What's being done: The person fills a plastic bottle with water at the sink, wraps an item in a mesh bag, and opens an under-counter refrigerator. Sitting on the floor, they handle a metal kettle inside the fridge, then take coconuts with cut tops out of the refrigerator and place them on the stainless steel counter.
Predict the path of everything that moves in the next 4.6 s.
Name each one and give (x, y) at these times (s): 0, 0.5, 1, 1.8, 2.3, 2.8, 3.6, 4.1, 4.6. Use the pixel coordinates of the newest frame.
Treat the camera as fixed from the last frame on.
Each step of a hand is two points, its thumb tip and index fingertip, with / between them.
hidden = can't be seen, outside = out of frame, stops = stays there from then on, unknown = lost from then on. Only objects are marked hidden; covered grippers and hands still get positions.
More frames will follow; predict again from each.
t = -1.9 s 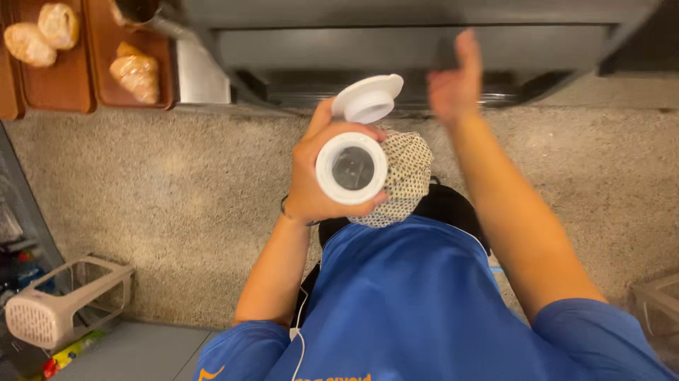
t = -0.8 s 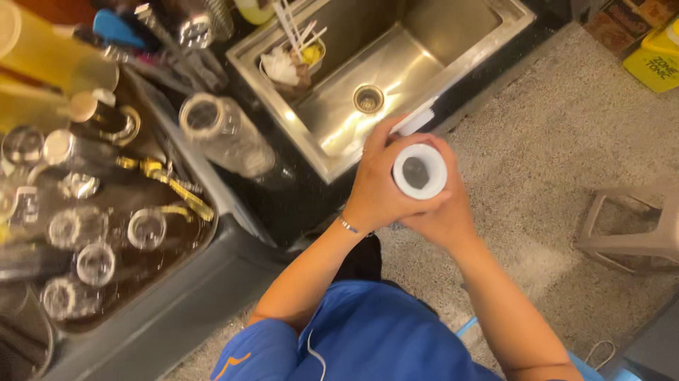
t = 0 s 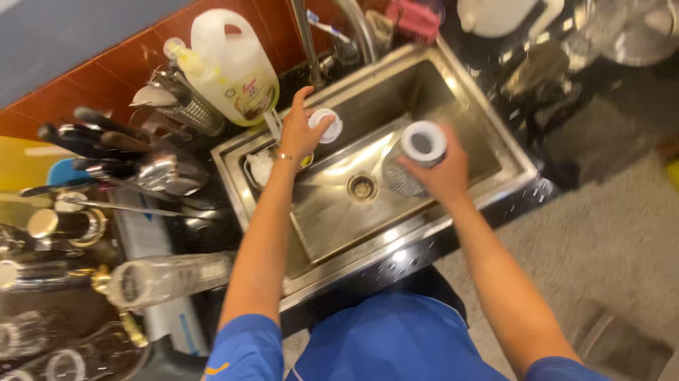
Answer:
patterned fabric ice bag with white neck: (414, 161) (368, 120) (364, 119) (365, 117) (366, 117) (368, 122) (368, 123) (369, 123) (367, 132)
white round screw cap: (326, 125) (331, 92) (329, 105) (335, 90) (337, 95) (338, 95) (340, 98) stops
metal faucet lever: (327, 64) (317, 59) (316, 68) stops
left hand: (331, 121)/(310, 91) (339, 87)/(324, 44) (336, 97)/(321, 68) (324, 61)/(342, 77) (331, 63)/(344, 77) (331, 63)/(343, 78) stops
right hand: (399, 155)/(424, 126) (356, 120)/(369, 85) (351, 123)/(360, 87) (355, 121)/(364, 88) (356, 120)/(365, 89) (357, 125)/(366, 94) (358, 129)/(366, 99) (360, 134)/(366, 104) (361, 138)/(365, 107)

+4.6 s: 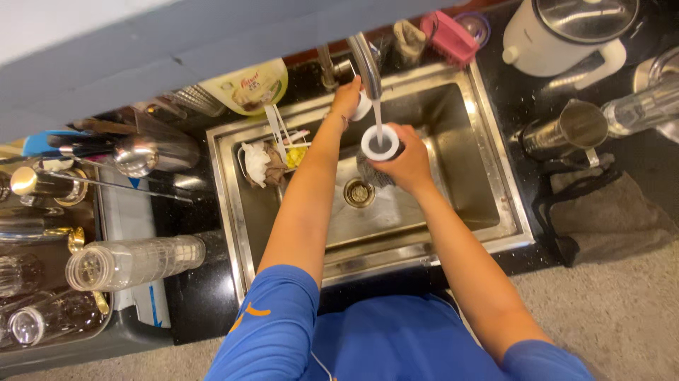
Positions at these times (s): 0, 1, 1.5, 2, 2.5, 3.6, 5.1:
patterned fabric ice bag with white neck: (378, 156) (378, 153) (388, 181) (373, 193) (326, 230) (306, 217) (333, 314)
white round screw cap: (362, 105) (350, 86) (349, 158) (362, 191) (334, 217) (280, 240) (312, 371)
left hand: (362, 67)/(370, 85) (340, 50)/(357, 64) (357, 163)/(349, 153) (374, 203)/(362, 186) (253, 183)/(272, 171) (289, 217)/(320, 200) (311, 350)/(340, 304)
right hand: (369, 161)/(382, 128) (372, 157)/(388, 125) (379, 188)/(392, 154) (364, 196)/(377, 155) (324, 244)/(327, 203) (297, 282)/(265, 255) outside/(297, 374)

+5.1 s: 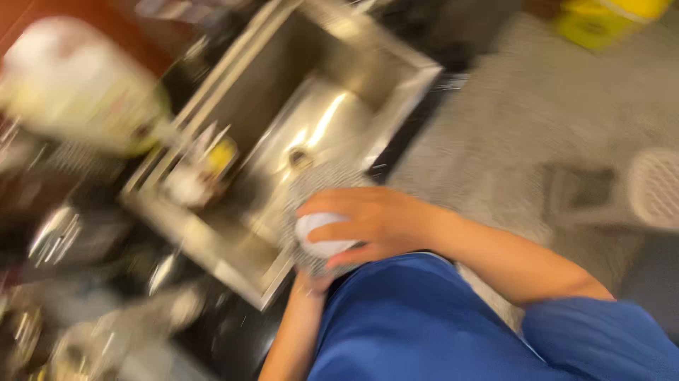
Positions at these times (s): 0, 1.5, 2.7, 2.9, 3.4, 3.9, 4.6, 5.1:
patterned fabric ice bag with white neck: (327, 217) (535, 254) outside outside outside outside hidden hidden
white round screw cap: (324, 233) (601, 284) outside outside outside outside hidden hidden
left hand: (332, 255)/(329, 210) (553, 245)/(541, 266) (671, 366)/(632, 380) (625, 338)/(591, 348) (623, 350)/(579, 367) outside outside outside
right hand: (333, 269)/(312, 242) (570, 270)/(625, 265) outside outside outside outside outside outside

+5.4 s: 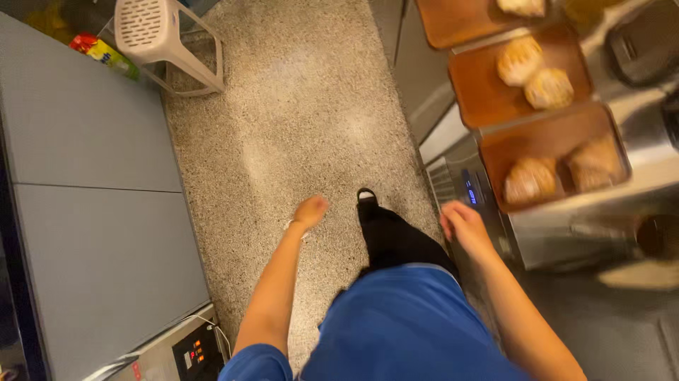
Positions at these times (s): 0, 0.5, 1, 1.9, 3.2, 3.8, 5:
left hand: (335, 198)/(329, 198) (238, 151)/(243, 162) outside outside outside outside outside
right hand: (444, 208)/(440, 217) outside outside outside outside outside outside

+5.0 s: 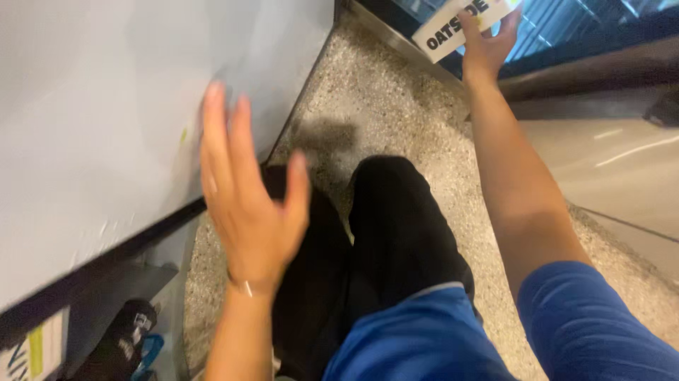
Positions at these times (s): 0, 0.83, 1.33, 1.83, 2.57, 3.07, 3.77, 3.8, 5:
white Oatside carton: (462, 26) outside outside outside hidden hidden hidden hidden hidden
left hand: (308, 153)/(253, 103) (261, 120)/(211, 129) (253, 109)/(239, 143) (259, 113)/(246, 146) (258, 125)/(149, 61) (452, 124)/(395, 34) unknown
right hand: (460, 19)/outside outside outside outside outside outside unknown

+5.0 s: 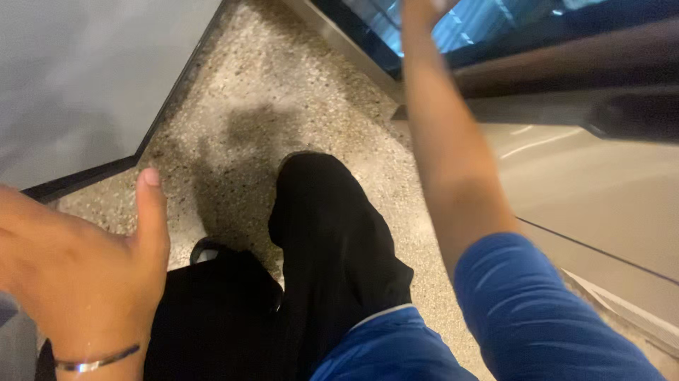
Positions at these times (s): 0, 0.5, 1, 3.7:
left hand: (145, 214)/(14, 204) (148, 214)/outside (154, 189)/outside unknown

